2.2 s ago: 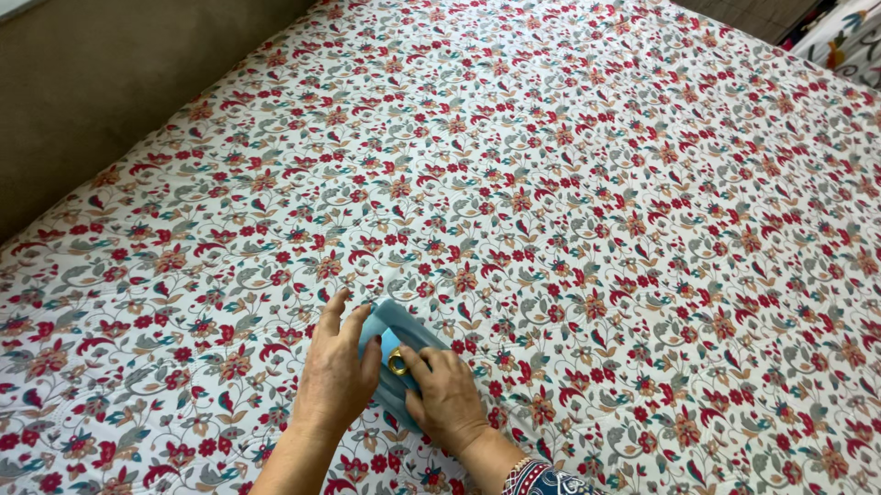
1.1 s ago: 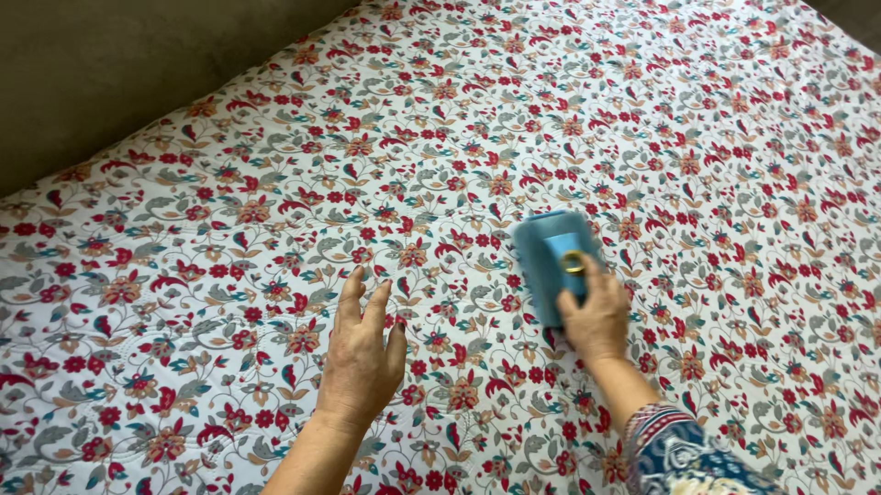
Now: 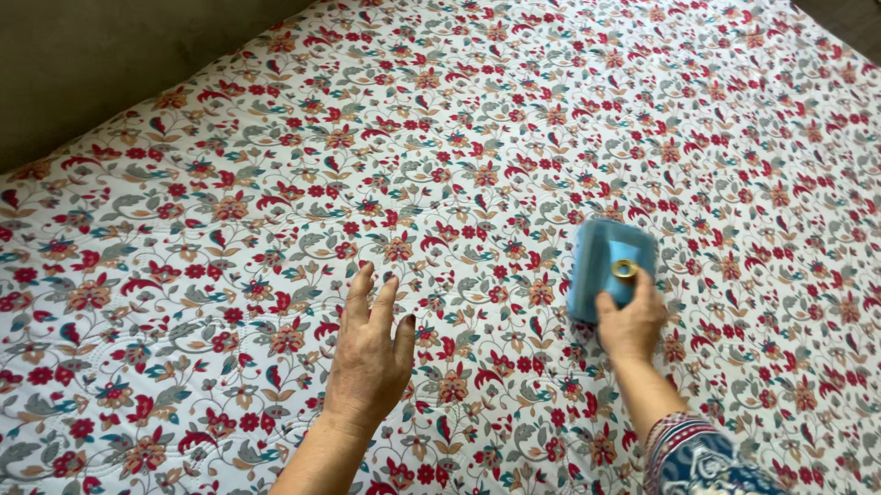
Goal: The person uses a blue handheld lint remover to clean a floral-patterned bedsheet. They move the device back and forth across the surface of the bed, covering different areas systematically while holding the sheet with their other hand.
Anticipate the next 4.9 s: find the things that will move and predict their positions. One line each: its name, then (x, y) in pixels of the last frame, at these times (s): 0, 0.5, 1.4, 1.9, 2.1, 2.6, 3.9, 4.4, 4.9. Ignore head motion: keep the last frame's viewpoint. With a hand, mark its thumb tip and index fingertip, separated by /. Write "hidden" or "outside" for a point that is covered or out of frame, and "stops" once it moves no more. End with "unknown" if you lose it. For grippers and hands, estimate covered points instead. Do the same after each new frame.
blue handheld lint remover: (613, 272) (523, 312) (628, 356) (526, 353) (479, 350) (623, 308) (368, 281) (382, 240) (364, 220)
left hand: (407, 321)/(389, 279) (453, 317)/(445, 272) (451, 313)/(444, 264) (464, 330)/(461, 283) (467, 334)/(466, 290) (424, 327)/(410, 286) (336, 369)/(314, 330) (204, 410)/(163, 381) (141, 428)/(97, 404)
right hand: (604, 296)/(638, 270) (533, 344)/(545, 305) (623, 385)/(646, 356) (522, 384)/(545, 352) (487, 385)/(498, 342) (607, 329)/(646, 307) (399, 310)/(389, 266) (389, 267)/(393, 225) (373, 248)/(376, 206)

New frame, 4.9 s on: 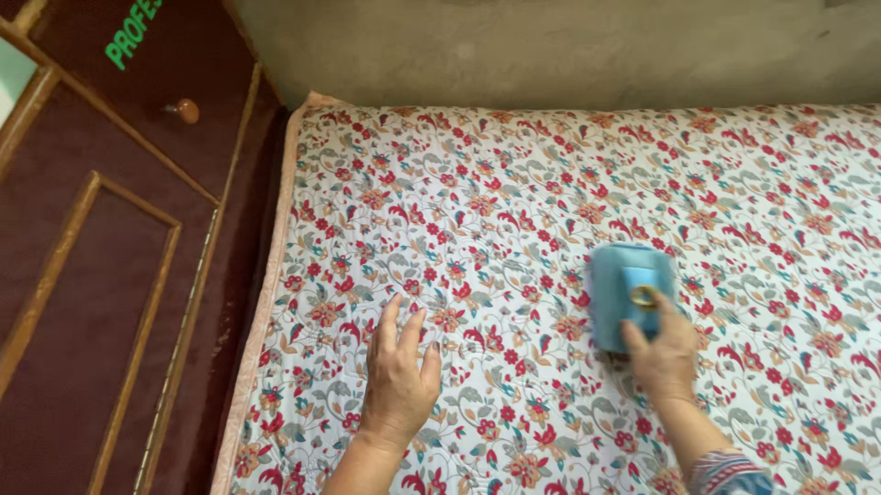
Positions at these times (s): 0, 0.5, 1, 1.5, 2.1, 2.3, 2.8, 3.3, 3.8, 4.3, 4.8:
blue handheld lint remover: (633, 297) (416, 313) (592, 241) (377, 300) (435, 324) (330, 396) (661, 332) (499, 367) (654, 376) (700, 377) (655, 380)
left hand: (430, 348)/(416, 311) (405, 354)/(386, 319) (389, 357)/(372, 321) (398, 358)/(381, 324) (415, 361)/(399, 325) (411, 362)/(395, 326) (441, 367)/(427, 329) (473, 372)/(464, 334) (482, 383)/(474, 342) (484, 403)/(490, 360) (519, 415)/(540, 374)
right hand: (626, 325)/(654, 293) (425, 347)/(431, 304) (578, 257)/(617, 230) (405, 330)/(394, 289) (443, 362)/(450, 322) (360, 409)/(347, 380) (651, 357)/(684, 326) (520, 403)/(521, 358) (655, 408)/(686, 367) (708, 402)/(718, 367) (653, 415)/(666, 374)

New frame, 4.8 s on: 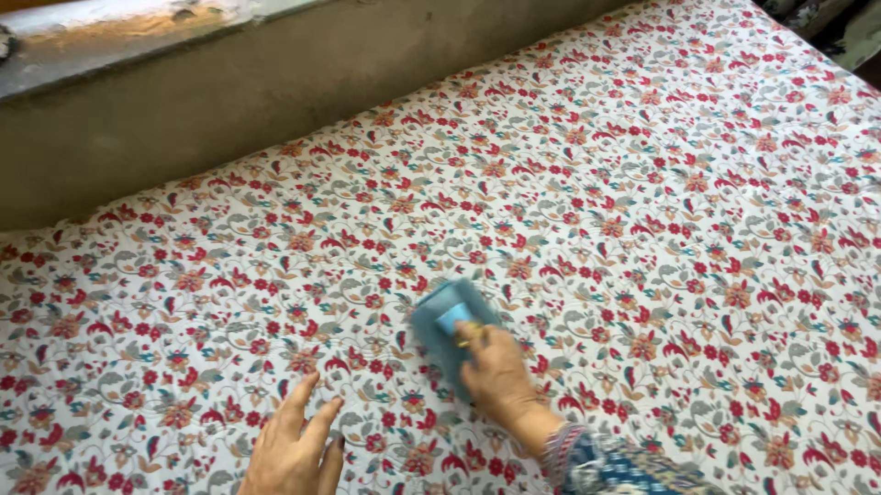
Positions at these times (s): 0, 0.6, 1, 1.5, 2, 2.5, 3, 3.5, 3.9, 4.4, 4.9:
blue handheld lint remover: (460, 334) (644, 299) (479, 353) (776, 372) (510, 328) (558, 279) (501, 287) (373, 324) (443, 261) (249, 446) (326, 300)
left hand: (336, 444)/(338, 396) (456, 371)/(452, 333) (509, 382)/(511, 345) (515, 386)/(520, 347) (508, 390)/(510, 353) (450, 427)/(451, 385) (391, 431)/(391, 387) (300, 472)/(281, 429) outside outside outside
right hand: (471, 364)/(464, 325) (632, 314)/(650, 282) (493, 381)/(489, 351) (758, 387)/(804, 364) (522, 353)/(514, 328) (554, 300)/(568, 264) (512, 306)/(508, 273) (392, 342)/(378, 307) (451, 276)/(447, 243) (275, 470)/(243, 437) (331, 320)/(322, 274)

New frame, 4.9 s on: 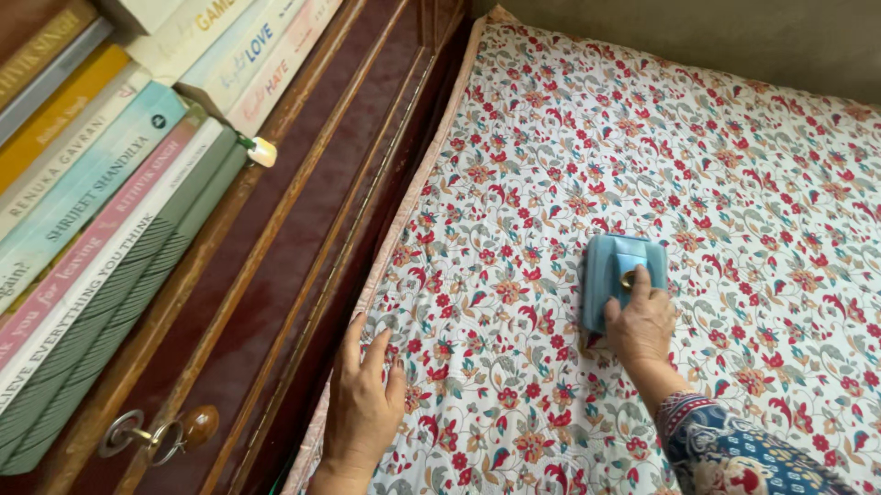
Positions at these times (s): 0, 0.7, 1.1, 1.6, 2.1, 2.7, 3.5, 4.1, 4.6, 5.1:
blue handheld lint remover: (624, 283) (604, 285) (455, 350) (635, 326) (399, 394) (585, 306) (565, 273) (608, 329) (555, 388) (687, 420)
left hand: (397, 366)/(383, 332) (416, 372)/(406, 337) (435, 377)/(421, 342) (435, 374)/(422, 339) (456, 381)/(443, 346) (451, 384)/(439, 347) (432, 407)/(409, 355) (486, 412)/(464, 359) (576, 423)/(558, 368) (578, 400)/(576, 337)
right hand: (611, 300)/(642, 264) (605, 306)/(617, 270) (467, 386)/(464, 345) (637, 350)/(651, 311) (437, 427)/(437, 386) (580, 329)/(598, 291) (562, 294)/(579, 252) (613, 360)/(626, 316) (554, 432)/(557, 399) (688, 450)/(712, 413)

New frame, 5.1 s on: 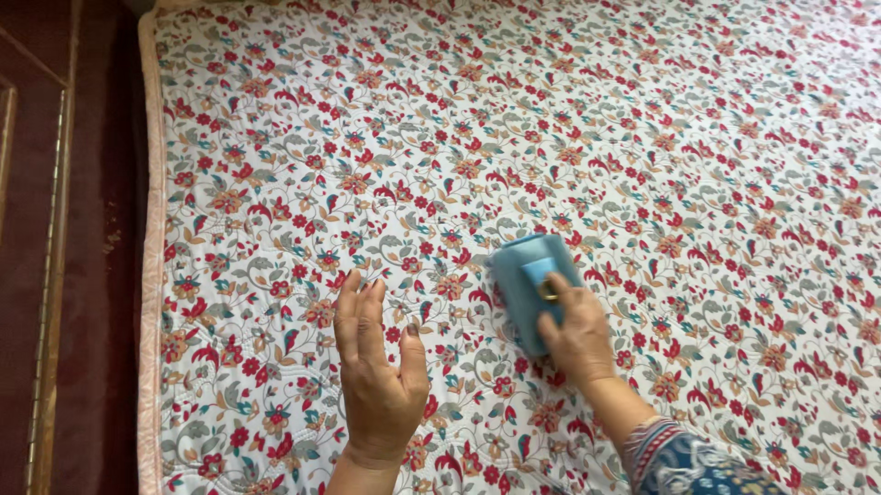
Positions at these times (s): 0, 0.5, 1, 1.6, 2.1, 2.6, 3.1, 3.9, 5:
blue handheld lint remover: (538, 290) (449, 323) (713, 357) (598, 312) (676, 344) (748, 405) (622, 385) outside outside
left hand: (403, 337)/(374, 282) (484, 322)/(471, 267) (483, 334)/(476, 279) (432, 359)/(430, 308) (421, 391)/(450, 345) (582, 428)/(608, 379) (615, 439)/(643, 390) outside/(755, 484) outside
right hand: (547, 314)/(553, 274) (449, 360)/(445, 329) (696, 371)/(734, 343) (604, 341)/(610, 305) (668, 368)/(694, 335) (736, 424)/(773, 395) (608, 410)/(627, 377) outside outside

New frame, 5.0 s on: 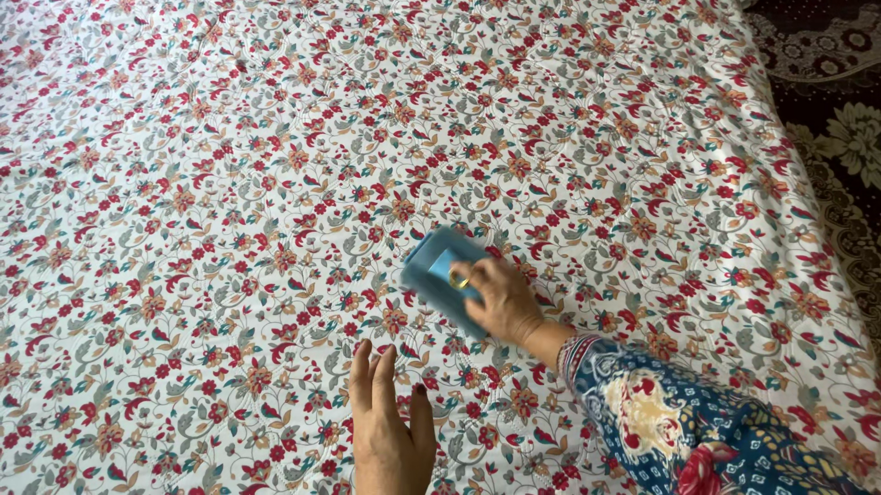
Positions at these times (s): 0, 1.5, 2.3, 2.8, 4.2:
blue handheld lint remover: (453, 279) (372, 285) (397, 264) (451, 225) (320, 369)
left hand: (415, 392)/(386, 350) (380, 409)/(349, 372) (324, 439)/(287, 408) outside/(184, 456) (197, 493)/(145, 475)
right hand: (472, 297)/(459, 260) (389, 303)/(367, 268) (406, 278)/(394, 239) (462, 242)/(454, 207) (340, 383)/(311, 354)

